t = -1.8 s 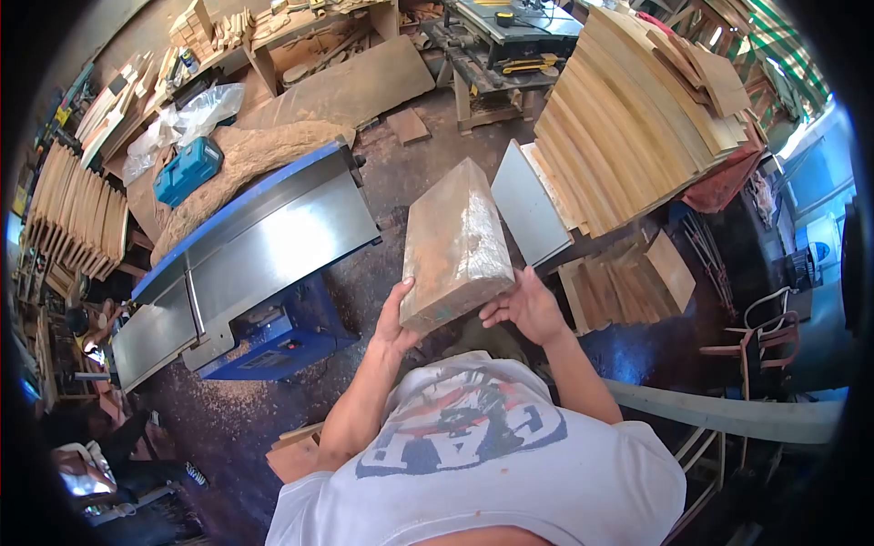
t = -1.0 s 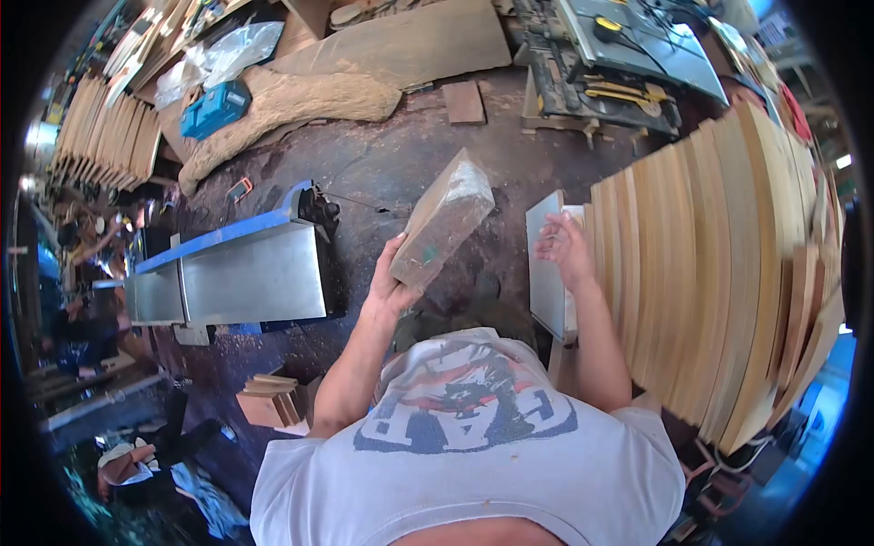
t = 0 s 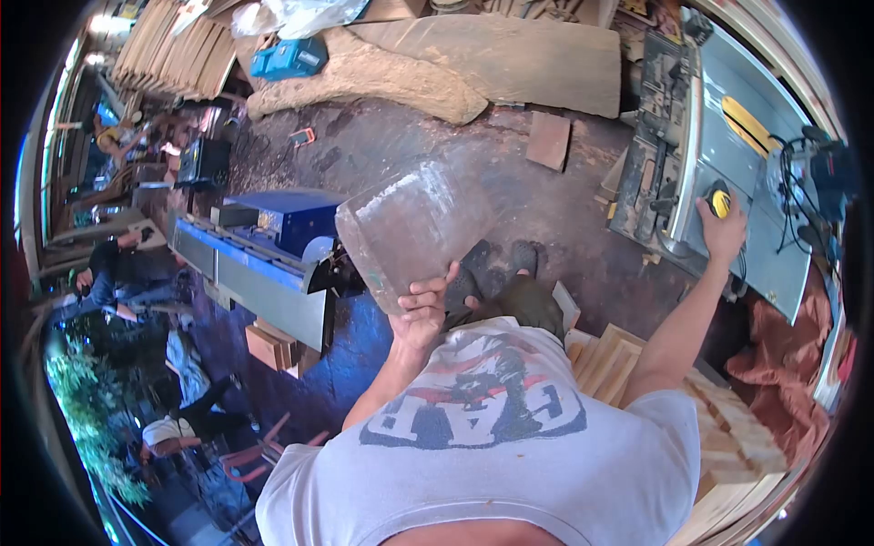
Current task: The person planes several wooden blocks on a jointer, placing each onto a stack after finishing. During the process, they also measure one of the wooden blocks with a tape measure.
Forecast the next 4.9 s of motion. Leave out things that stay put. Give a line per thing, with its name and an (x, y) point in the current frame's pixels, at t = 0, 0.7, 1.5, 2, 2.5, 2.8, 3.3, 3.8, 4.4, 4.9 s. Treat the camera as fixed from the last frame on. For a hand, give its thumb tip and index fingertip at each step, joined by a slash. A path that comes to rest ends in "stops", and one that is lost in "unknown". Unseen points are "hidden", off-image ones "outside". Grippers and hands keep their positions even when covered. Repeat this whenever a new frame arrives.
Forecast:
wooden block with white paint stains: (414, 229) (414, 233) (409, 241) (426, 264) (422, 280) (418, 280) (418, 285) (471, 228) (582, 150) (582, 150)
yellow and black tape measure: (718, 202) (459, 292) (484, 298) (465, 207) (411, 290) (421, 288) (443, 266) (588, 273) (732, 187) (747, 186)
left hand: (404, 273)/(458, 264) (333, 327)/(376, 299) (331, 338)/(364, 311) (359, 348)/(379, 335) (353, 369)/(368, 351) (350, 364)/(370, 346) (360, 356)/(378, 336) (466, 225)/(469, 234) (502, 273)/(482, 249) (453, 315)/(452, 289)
right hand: (701, 201)/(735, 195) (461, 322)/(443, 272) (484, 324)/(462, 290) (467, 236)/(438, 205) (413, 311)/(400, 291) (424, 309)/(410, 286) (420, 274)/(413, 252) (601, 256)/(603, 247) (720, 181)/(741, 178) (498, 338)/(512, 333)

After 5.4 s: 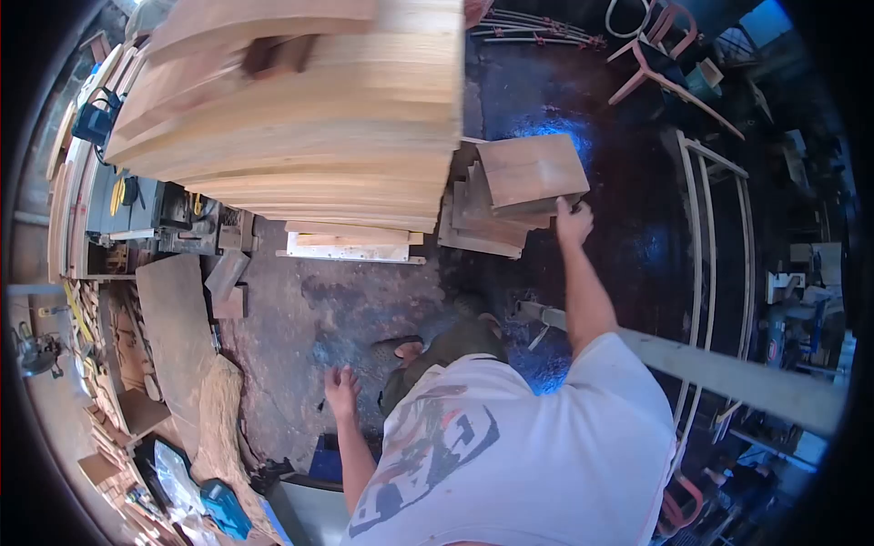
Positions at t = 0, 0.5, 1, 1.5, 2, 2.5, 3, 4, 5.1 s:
reddish-brown wooden block: (533, 172) (536, 170) (551, 196) (420, 420) outside (316, 545) outside outside outside
left hand: (347, 365)/(336, 364) (512, 210)/(477, 198) (507, 230)/(493, 227) (375, 467)/(386, 454) outside outside outside outside outside
right hand: (558, 200)/(579, 204) (566, 181)/(575, 175) (596, 154)/(594, 165) (422, 386)/(460, 334) (354, 523)/(327, 521) (330, 518)/(311, 520) (335, 542)/outside outside outside

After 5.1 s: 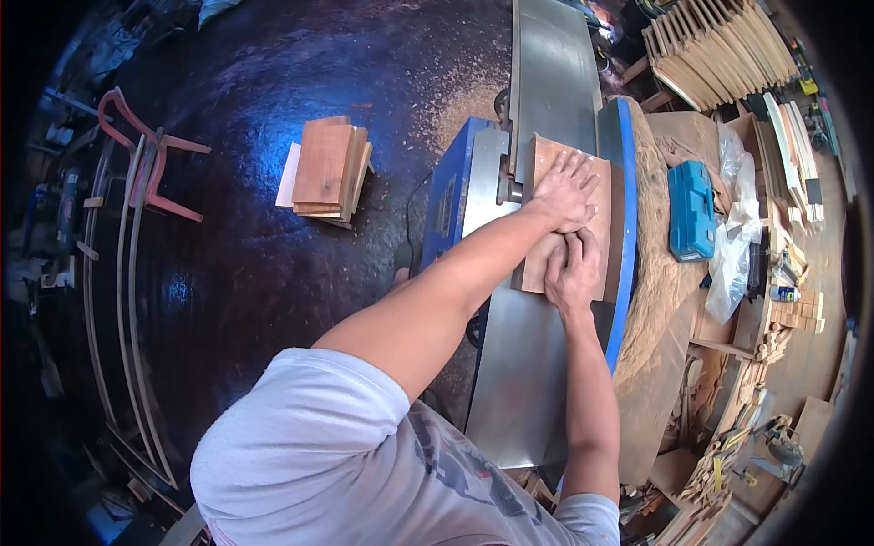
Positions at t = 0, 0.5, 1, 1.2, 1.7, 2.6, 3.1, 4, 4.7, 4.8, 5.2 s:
reddish-brown wooden block: (568, 218) (572, 195) (573, 168) (575, 154) (572, 138) (374, 59) (393, 295) (539, 415) (557, 305) (559, 299) (563, 276)
left hand: (595, 207)/(595, 173) (595, 180)/(595, 150) (594, 153)/(593, 125) unknown
right hand: (559, 248)/(569, 231) (558, 222)/(570, 203) (561, 189)/(571, 173) (560, 173)/(571, 160) (560, 152)/(571, 141) (508, 258)/(501, 246) (478, 462)/(485, 446) (505, 456)/(525, 448) (533, 339)/(564, 315) (534, 334)/(565, 311) (539, 312)/(570, 290)

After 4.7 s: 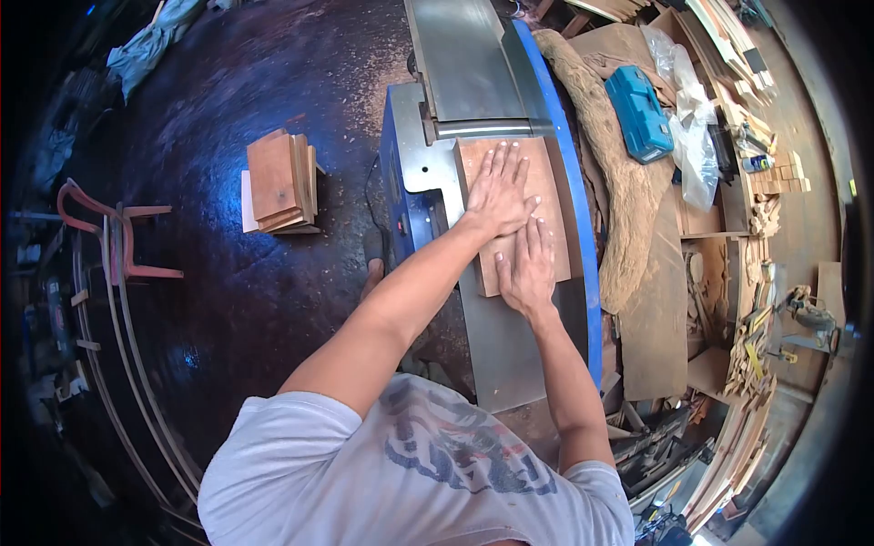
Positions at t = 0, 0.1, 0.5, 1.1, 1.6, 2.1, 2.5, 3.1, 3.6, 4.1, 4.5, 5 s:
reddish-brown wooden block: (513, 216) (513, 210) (509, 187) (503, 167) (498, 138) (493, 118) (490, 97) (484, 79) (479, 65) (434, 19) (329, 84) (213, 223)
left hand: (536, 196)/(522, 155) (535, 190)/(520, 148) (530, 170)/(515, 129) (525, 150)/(510, 112) (517, 121)/(503, 87) (509, 97)/(497, 67) unknown
right hand: (501, 255)/(524, 223) (500, 250)/(523, 218) (497, 226)/(520, 197) (495, 204)/(514, 175) (486, 171)/(507, 141) unknown

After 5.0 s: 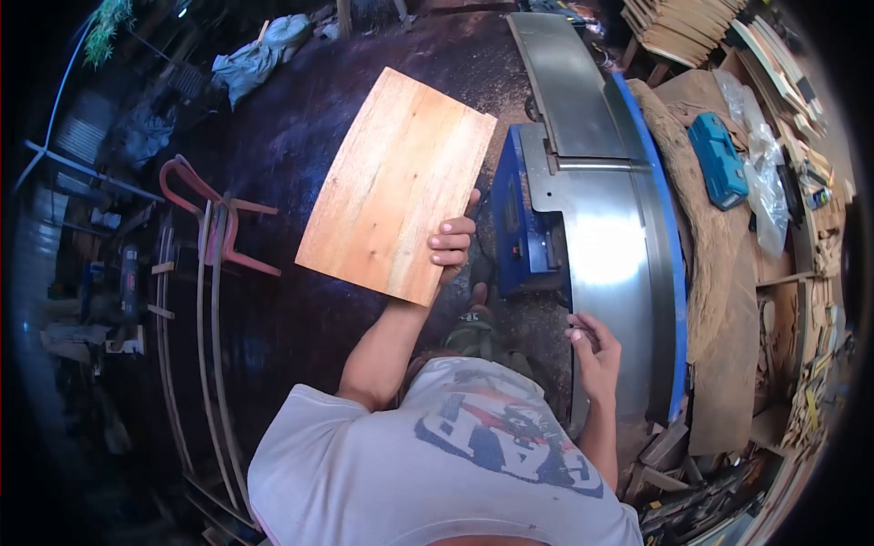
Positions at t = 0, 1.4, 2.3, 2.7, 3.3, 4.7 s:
reddish-brown wooden block: (396, 186) (668, 314) (659, 231) (652, 195) (642, 167) (608, 81)
left hand: (424, 196)/(478, 194) (659, 330)/(637, 304) (680, 263)/(645, 239) (673, 222)/(638, 204) (664, 182)/(631, 169) (623, 78)/(614, 86)
right hand: (575, 333)/(579, 312) (670, 337)/(701, 306) (674, 271)/(686, 230) (665, 229)/(676, 193) (655, 194)/(666, 158) (619, 87)/(624, 65)

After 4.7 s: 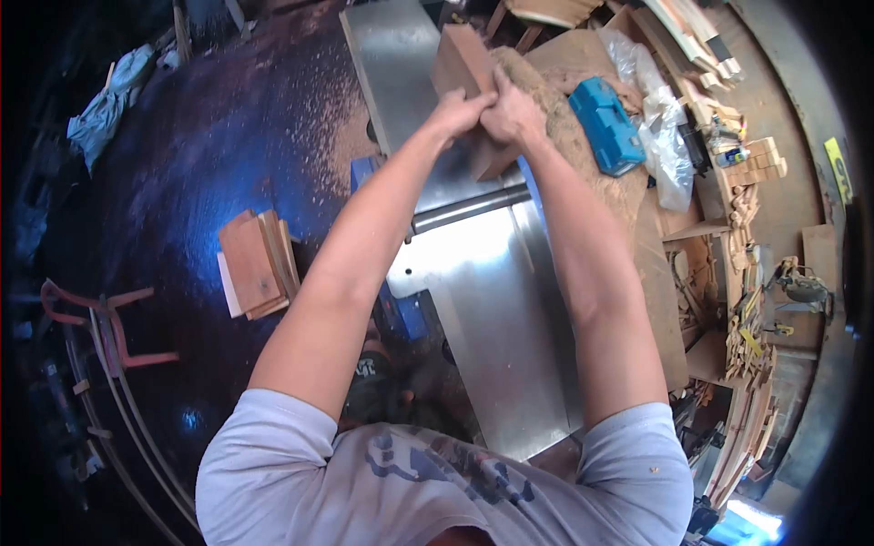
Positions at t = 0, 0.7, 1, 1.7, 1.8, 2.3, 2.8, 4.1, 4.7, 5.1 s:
reddish-brown wooden block: (472, 98) (584, 390) (568, 393) (554, 302) (549, 285) (540, 257) (527, 222) (494, 139) (477, 109) (478, 139)
left hand: (496, 94)/(481, 100) (515, 438)/(515, 403) (564, 412)/(534, 367) (573, 304)/(547, 276) (569, 287)/(525, 253) (561, 257)/(515, 228) (550, 210)/(508, 188) (507, 114)/(485, 107) (490, 84)/(465, 81) (345, 197)/(348, 175)
right hand: (490, 108)/(497, 71) (605, 439)/(612, 398) (577, 427)/(606, 392) (564, 346)/(587, 306) (558, 330)/(580, 288) (552, 298)/(569, 254) (539, 254)/(555, 209) (502, 153)/(509, 116) (485, 119)/(498, 83) (513, 148)/(527, 112)

